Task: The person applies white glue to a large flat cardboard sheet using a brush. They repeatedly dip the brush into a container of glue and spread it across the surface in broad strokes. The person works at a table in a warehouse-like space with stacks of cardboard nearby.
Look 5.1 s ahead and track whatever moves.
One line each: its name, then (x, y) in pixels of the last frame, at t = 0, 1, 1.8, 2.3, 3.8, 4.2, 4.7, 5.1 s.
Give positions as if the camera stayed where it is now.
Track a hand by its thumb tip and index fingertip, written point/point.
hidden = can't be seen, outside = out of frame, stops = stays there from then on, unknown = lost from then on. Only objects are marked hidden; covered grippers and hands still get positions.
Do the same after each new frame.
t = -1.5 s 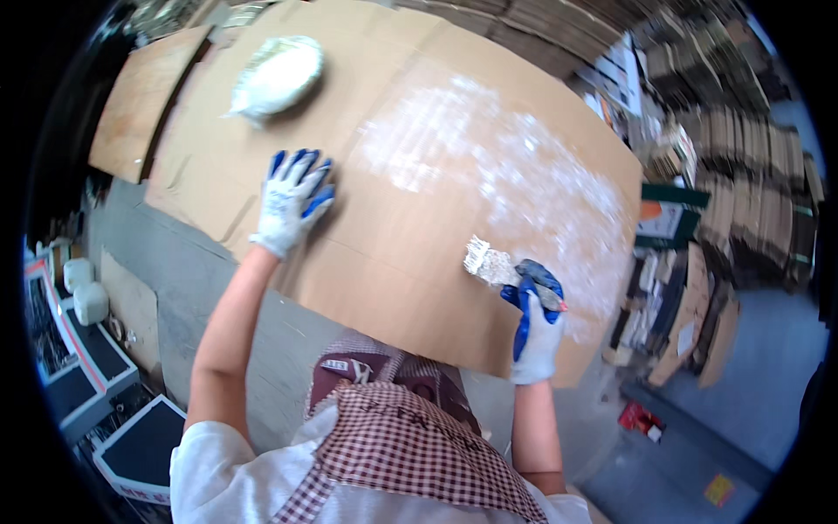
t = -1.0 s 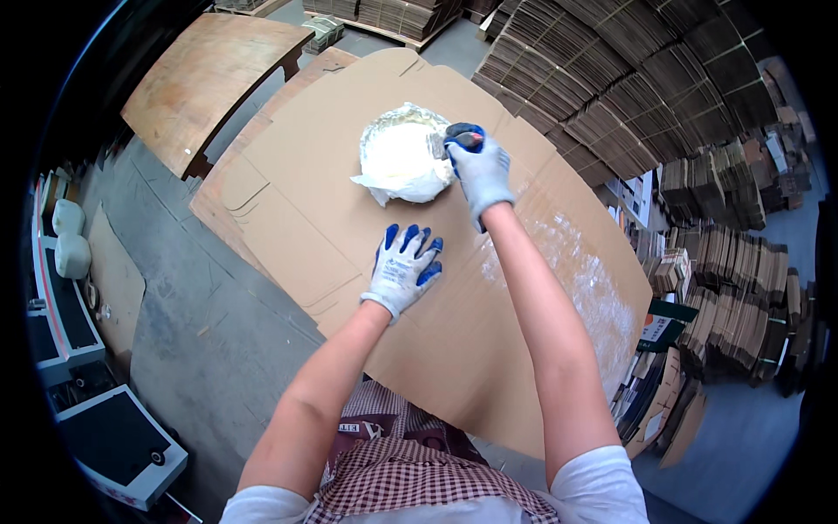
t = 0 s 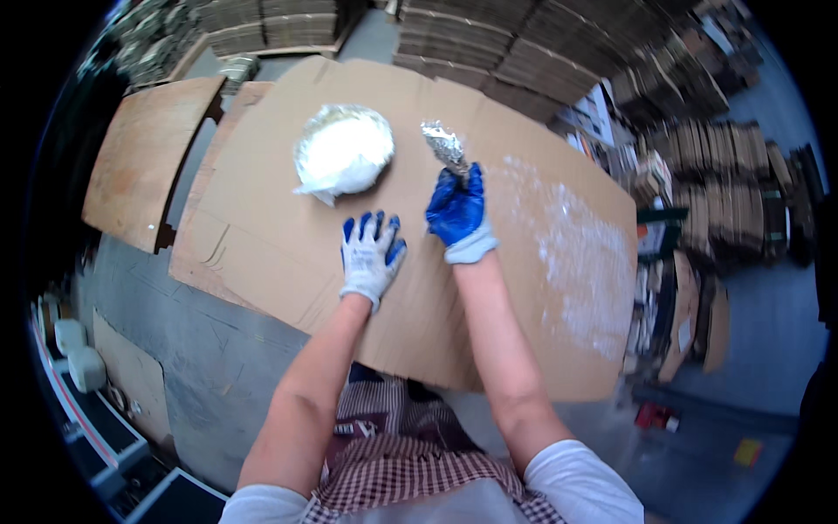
glue brush: (452, 157) (469, 321) (444, 319) (519, 297) (456, 259) (444, 245) (437, 284) (428, 295)
right hand: (476, 163)/(458, 171) (467, 350)/(479, 328) (451, 346)/(450, 320) (510, 312)/(520, 295) (439, 258)/(457, 245) (437, 246)/(454, 236) (422, 284)/(440, 272) (415, 299)/(435, 286)

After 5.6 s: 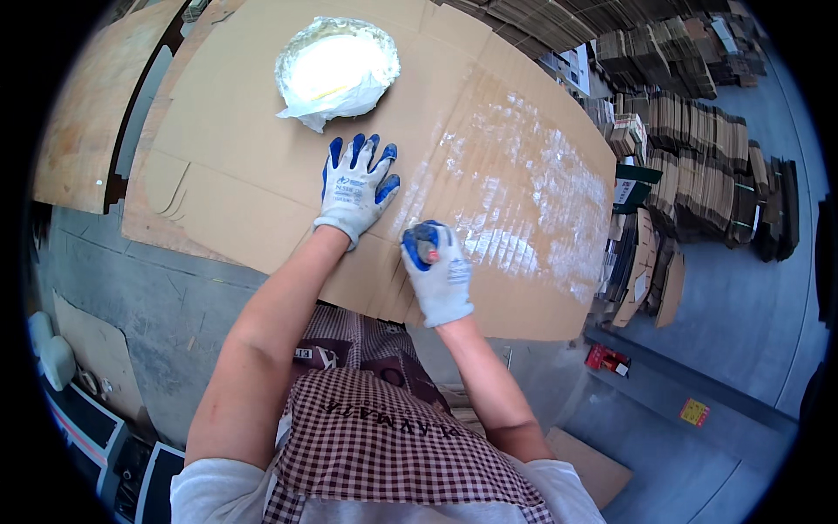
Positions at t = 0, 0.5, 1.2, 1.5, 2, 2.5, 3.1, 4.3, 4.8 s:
glue brush: (422, 242) (433, 258) (445, 256) (420, 231) (450, 165) (442, 161) (415, 219) (422, 247) (462, 227)
right hand: (411, 245)/(430, 228) (432, 289)/(431, 263) (448, 289)/(447, 256) (425, 254)/(424, 224) (437, 175)/(453, 158) (428, 163)/(447, 157) (401, 231)/(421, 212) (424, 280)/(428, 243) (443, 259)/(454, 236)

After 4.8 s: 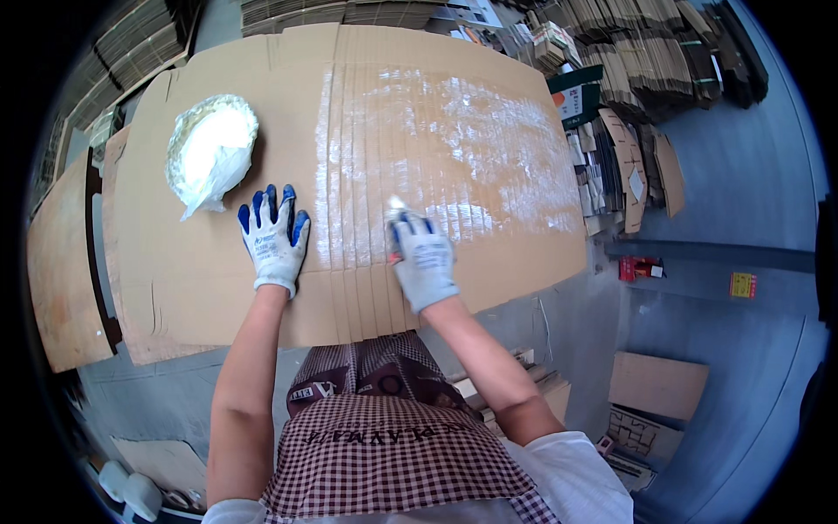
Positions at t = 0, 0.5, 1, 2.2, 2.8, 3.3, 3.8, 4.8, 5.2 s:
glue brush: (395, 223) (433, 235) (438, 231) (475, 250) (403, 270) (433, 262) (499, 242) (494, 207) (509, 197)
right hand: (392, 261)/(391, 235) (435, 251)/(433, 230) (445, 247)/(446, 225) (476, 269)/(469, 251) (426, 289)/(415, 262) (444, 288)/(437, 260) (492, 262)/(490, 242) (492, 226)/(491, 206) (507, 206)/(515, 195)

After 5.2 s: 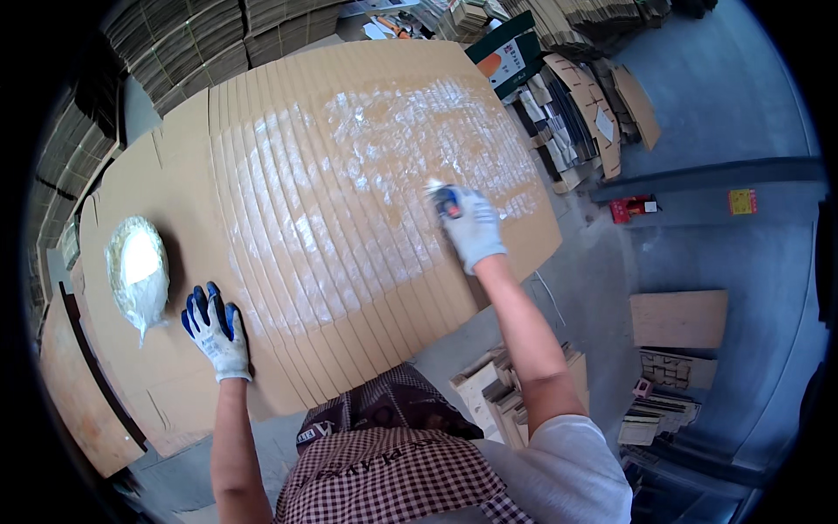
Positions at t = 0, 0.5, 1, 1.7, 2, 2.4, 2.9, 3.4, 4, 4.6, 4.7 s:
glue brush: (444, 199) (520, 218) (500, 226) (475, 213) (390, 121) (371, 130) (380, 148) (377, 163) (346, 160) (335, 184) (355, 200)
left hand: (224, 309)/(207, 285) (220, 315)/(203, 291) (219, 318)/(201, 292) (230, 316)/(210, 290) (233, 317)/(213, 290) (237, 316)/(217, 291) (240, 316)/(219, 290) (238, 314)/(217, 288) stops
right hand: (444, 211)/(451, 194) (511, 224)/(526, 215) (490, 229)/(503, 217) (466, 219)/(476, 205) (389, 131)/(410, 118) (371, 126)/(375, 111) (378, 151)/(384, 139) (371, 172)/(378, 157) (333, 175)/(341, 156) (330, 198)/(339, 182) (346, 208)/(354, 189)

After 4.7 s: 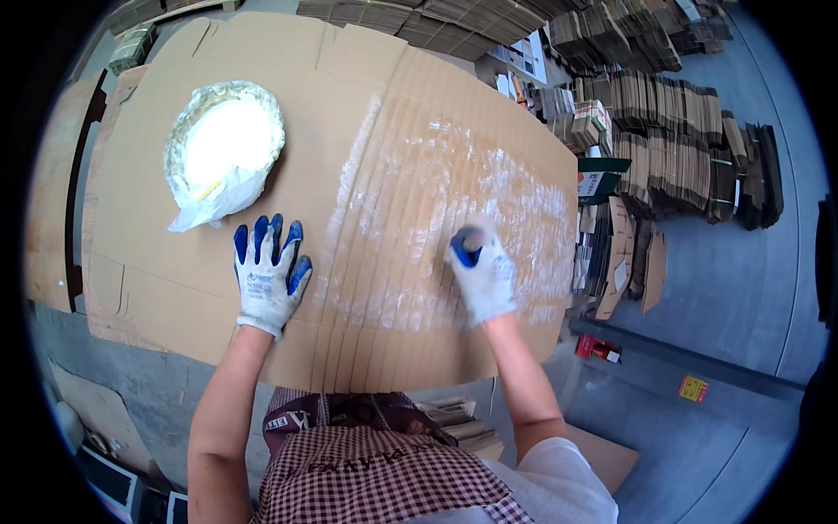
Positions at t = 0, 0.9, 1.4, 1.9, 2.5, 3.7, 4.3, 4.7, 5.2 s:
glue brush: (466, 242) (464, 129) (411, 112) (408, 105) (407, 223) (498, 268) (251, 115) (290, 97) (399, 164)
right hand: (456, 244)/(469, 232) (460, 122)/(474, 119) (411, 113)/(422, 106) (400, 103)/(412, 100) (393, 231)/(407, 216) (481, 275)/(494, 260) (248, 131)/(261, 110) (294, 77)/(299, 83) (422, 162)/(398, 160)

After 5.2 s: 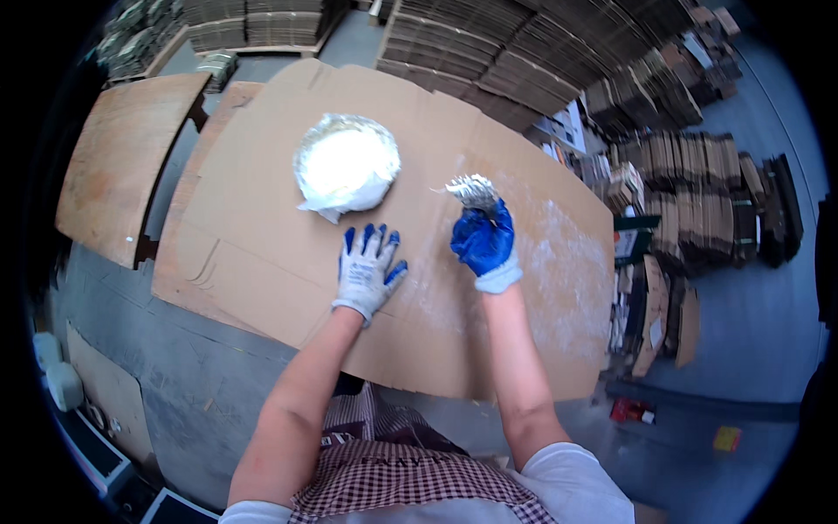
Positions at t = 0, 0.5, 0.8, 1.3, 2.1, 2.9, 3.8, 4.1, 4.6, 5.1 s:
glue brush: (479, 200) (438, 296) (486, 277) (443, 277) (461, 278) (495, 289) (487, 261) (485, 259) (468, 261) (450, 273)
right hand: (497, 201)/(479, 197) (444, 312)/(447, 288) (470, 294)/(474, 274) (451, 286)/(453, 269) (460, 280)/(470, 271) (500, 286)/(504, 283) (481, 267)/(490, 258) (483, 259)/(490, 252) (461, 262)/(470, 252) (454, 279)/(467, 264)

